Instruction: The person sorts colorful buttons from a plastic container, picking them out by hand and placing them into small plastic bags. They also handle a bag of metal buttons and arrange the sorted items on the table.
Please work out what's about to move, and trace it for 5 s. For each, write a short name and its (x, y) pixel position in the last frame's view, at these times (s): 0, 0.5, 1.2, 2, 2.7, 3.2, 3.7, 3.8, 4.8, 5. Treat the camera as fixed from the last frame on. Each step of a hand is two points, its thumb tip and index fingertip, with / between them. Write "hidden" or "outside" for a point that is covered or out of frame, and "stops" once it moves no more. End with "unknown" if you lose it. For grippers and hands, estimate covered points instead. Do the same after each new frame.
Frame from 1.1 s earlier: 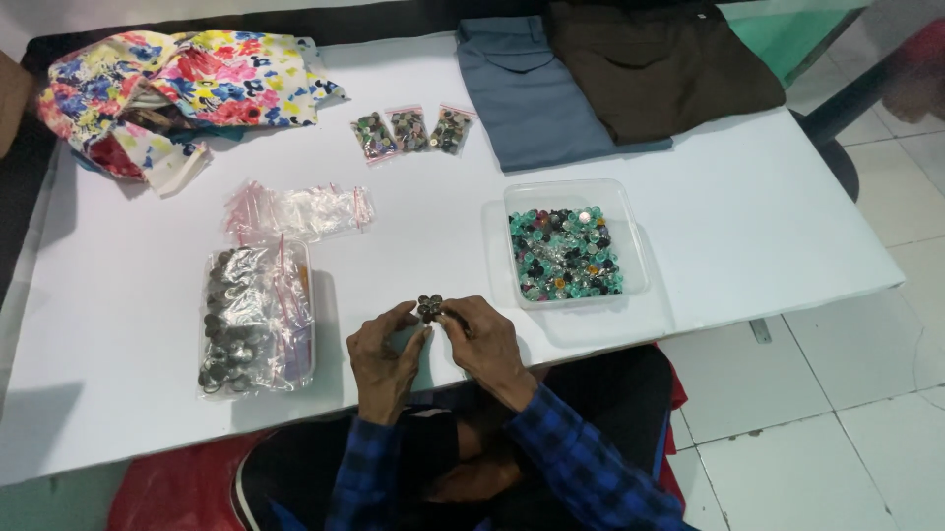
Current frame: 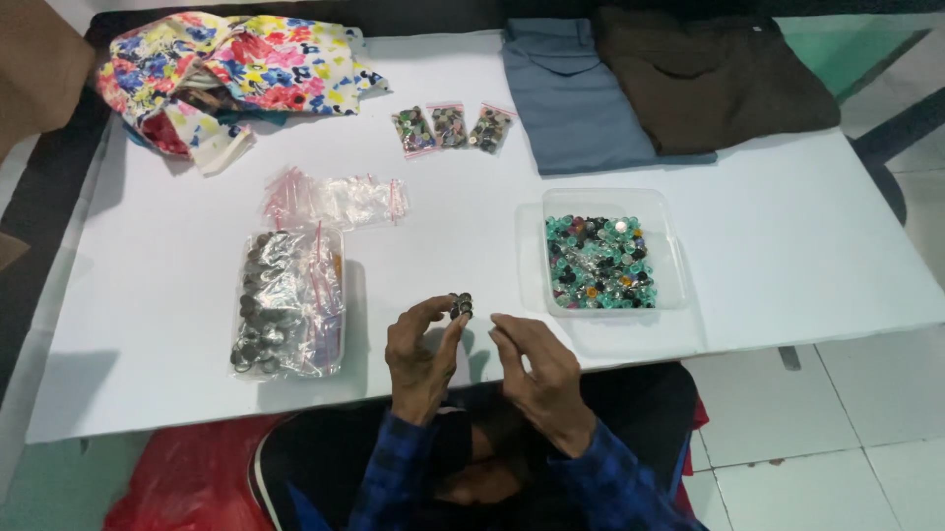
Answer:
left hand: (465, 317)/(453, 302) (571, 255)/(592, 227) (596, 239)/(592, 228) (591, 234)/(603, 229) (584, 234)/(593, 227) (585, 233)/(592, 229) (587, 231)/(597, 228) (586, 230)/(596, 224) (575, 243)/(585, 241) (576, 247)/(585, 248)
right hand: (495, 334)/(493, 318) (597, 236)/(582, 224) (609, 233)/(602, 224) (646, 273)/(634, 263) (610, 251)/(607, 248) (629, 235)/(617, 232) (622, 226)/(609, 231) (627, 217)/(611, 214) (622, 246)/(627, 233) (620, 250)/(627, 234)

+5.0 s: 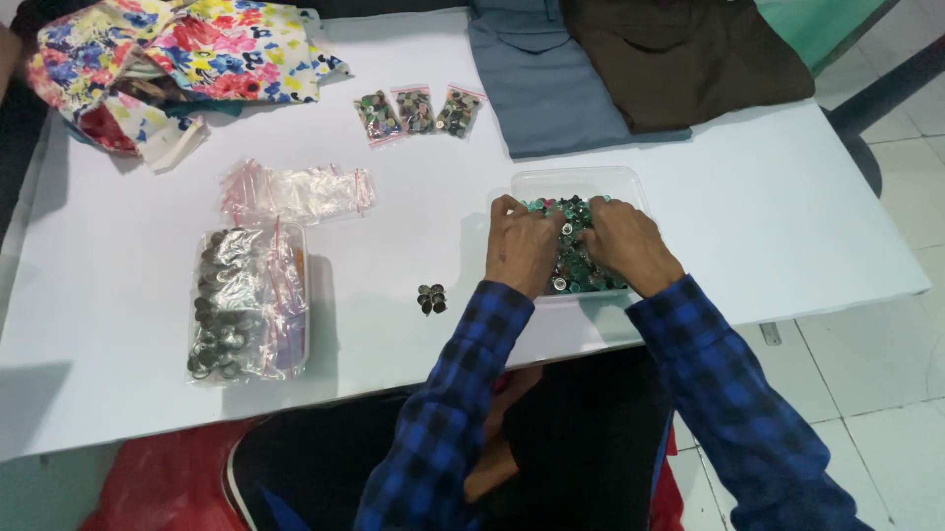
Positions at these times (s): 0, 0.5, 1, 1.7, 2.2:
left hand: (543, 233)/(553, 233) (540, 241)/(557, 220) (548, 223)/(561, 214) (544, 223)/(558, 213) (551, 253)/(556, 246)
right hand: (589, 234)/(597, 217) (587, 228)/(587, 220) (592, 221)/(587, 219) (575, 218)/(569, 199) (606, 227)/(593, 213)

